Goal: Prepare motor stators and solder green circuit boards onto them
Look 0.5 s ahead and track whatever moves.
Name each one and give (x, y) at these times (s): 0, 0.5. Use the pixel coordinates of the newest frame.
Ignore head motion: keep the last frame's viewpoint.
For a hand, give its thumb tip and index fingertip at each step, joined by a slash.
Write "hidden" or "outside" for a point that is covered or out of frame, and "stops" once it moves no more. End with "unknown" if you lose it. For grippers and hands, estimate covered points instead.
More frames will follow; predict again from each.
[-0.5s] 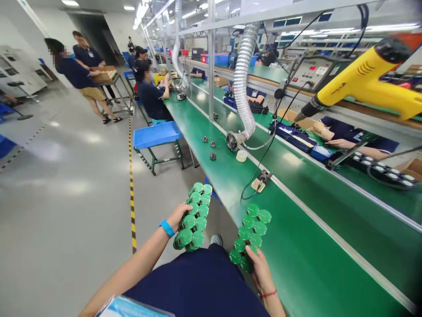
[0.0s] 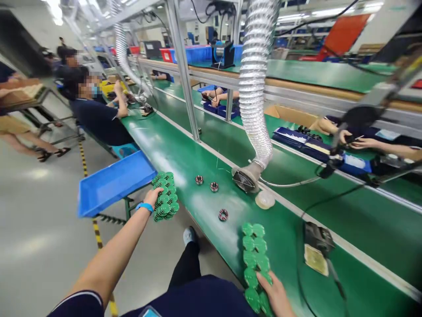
stack of green circuit board panels: (193, 216) (176, 150)
green circuit board panel: (256, 267) (234, 223)
right hand: (255, 270)/(253, 265) (230, 223)/(235, 225)

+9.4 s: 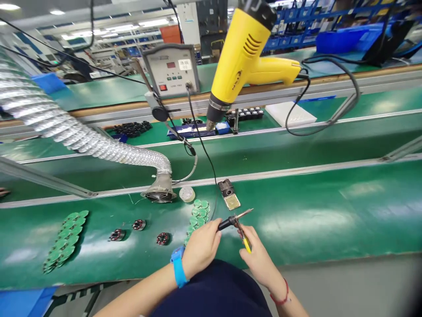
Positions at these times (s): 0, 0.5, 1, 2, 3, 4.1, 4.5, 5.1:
yellow-handled pliers: (244, 240) (241, 249) (238, 254) (234, 255) (233, 256) (232, 257) (233, 261) (233, 266)
black soldering iron: (226, 224) (224, 233) (216, 238) (214, 241) (214, 243) (215, 244) (214, 245) (210, 258)
metal soldering iron sleeve: (242, 215) (239, 223) (233, 226) (230, 232) (230, 233) (229, 232) (232, 236) (229, 241)
left hand: (222, 233)/(226, 227) (218, 239)/(213, 252) (213, 249)/(205, 251) (208, 252)/(201, 254) (207, 253)/(202, 256) (209, 249)/(210, 256) (209, 254)/(210, 254) (208, 253)/(213, 269)
right hand: (244, 251)/(233, 224) (243, 263)/(228, 233) (239, 266)/(225, 234) (231, 267)/(220, 238) (231, 267)/(220, 239) (231, 269)/(219, 243) (233, 272)/(220, 245) (232, 277)/(218, 251)

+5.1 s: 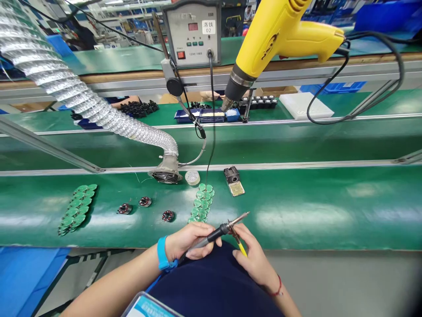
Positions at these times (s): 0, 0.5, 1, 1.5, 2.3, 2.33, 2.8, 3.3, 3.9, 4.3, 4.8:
yellow-handled pliers: (239, 243) (239, 241) (240, 240) (235, 245) (233, 239) (233, 239) (243, 210) (241, 205) (236, 193) (234, 171) (231, 169)
black soldering iron: (216, 234) (216, 228) (213, 228) (211, 236) (214, 227) (213, 226) (211, 217) (210, 210) (208, 204) (204, 202) (202, 205)
metal soldering iron sleeve: (237, 220) (235, 212) (231, 213) (234, 221) (231, 216) (231, 214) (241, 197) (236, 188) stops
left hand: (217, 229)/(220, 243) (213, 221)/(216, 235) (212, 225)/(215, 239) (210, 231)/(214, 246) (212, 233)/(208, 234) (211, 233)/(208, 233) (210, 221)/(207, 223) (208, 214)/(206, 217) (208, 207)/(206, 210) (203, 205)/(202, 208) (201, 207)/(200, 211)
right hand: (237, 252)/(225, 228) (238, 251)/(225, 227) (238, 253)/(226, 226) (233, 254)/(221, 230) (231, 248)/(221, 225) (231, 248)/(221, 224) (239, 219)/(235, 207) (239, 212)/(234, 204) (237, 199)/(231, 192) (236, 174)/(233, 172) (233, 172)/(232, 171)

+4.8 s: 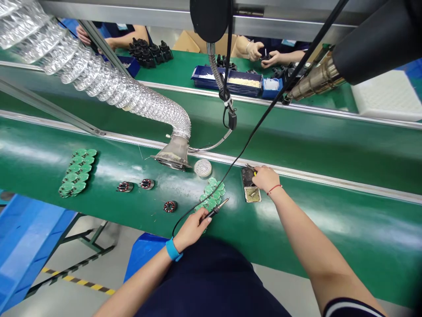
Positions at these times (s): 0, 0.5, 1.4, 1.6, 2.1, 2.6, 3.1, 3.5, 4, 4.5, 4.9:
yellow-handled pliers: (254, 171) (254, 172) (266, 174) (265, 197) (271, 220) (273, 230) (265, 234) (262, 205) (266, 203) (267, 228) (260, 248)
black soldering iron: (211, 214) (211, 215) (212, 216) (215, 218) (219, 230) (220, 242) (220, 243) (213, 231) (212, 233) (220, 236) (223, 250)
metal soldering iron sleeve: (253, 194) (253, 194) (253, 194) (253, 194) (253, 194) (253, 194) (253, 194) (253, 194) (260, 196) (252, 209) (240, 227)
left hand: (210, 218)/(208, 220) (210, 220)/(208, 222) (211, 220)/(209, 223) (212, 223)/(210, 227) (217, 236)/(214, 238) (215, 248)/(213, 251) (218, 247)/(216, 250) (212, 235)/(208, 238) (213, 238)/(209, 241) (220, 241)/(215, 244) (221, 249)/(225, 254)
right hand: (256, 176)/(254, 173) (256, 177)/(254, 174) (268, 182)/(263, 174) (266, 202)/(253, 191) (269, 228)/(253, 214) (275, 239)/(255, 227) (268, 241)/(250, 222) (256, 207)/(257, 207) (260, 206)/(259, 206) (268, 241)/(257, 228) (261, 260)/(242, 244)

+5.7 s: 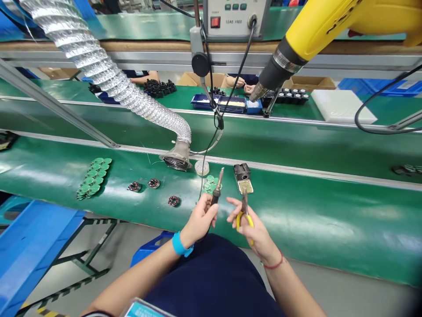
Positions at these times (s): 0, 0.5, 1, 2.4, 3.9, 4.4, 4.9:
yellow-handled pliers: (245, 214) (240, 219) (239, 216) (238, 236) (232, 230) (216, 249) (231, 226)
black soldering iron: (215, 199) (214, 195) (214, 201) (207, 198) (207, 214) (200, 202) (213, 216)
metal soldering iron sleeve: (220, 179) (221, 178) (224, 183) (213, 180) (221, 196) (213, 191) (227, 204)
left hand: (219, 206)/(216, 208) (217, 202)/(213, 205) (215, 202)/(214, 208) (214, 204)/(212, 210) (209, 213)/(210, 221) (207, 209)/(200, 211) (215, 221)/(218, 226)
right hand: (238, 231)/(233, 214) (234, 238)/(232, 222) (237, 233)/(225, 210) (229, 254)/(229, 239) (231, 248)/(217, 224) (224, 256)/(210, 239) (231, 241)/(218, 223)

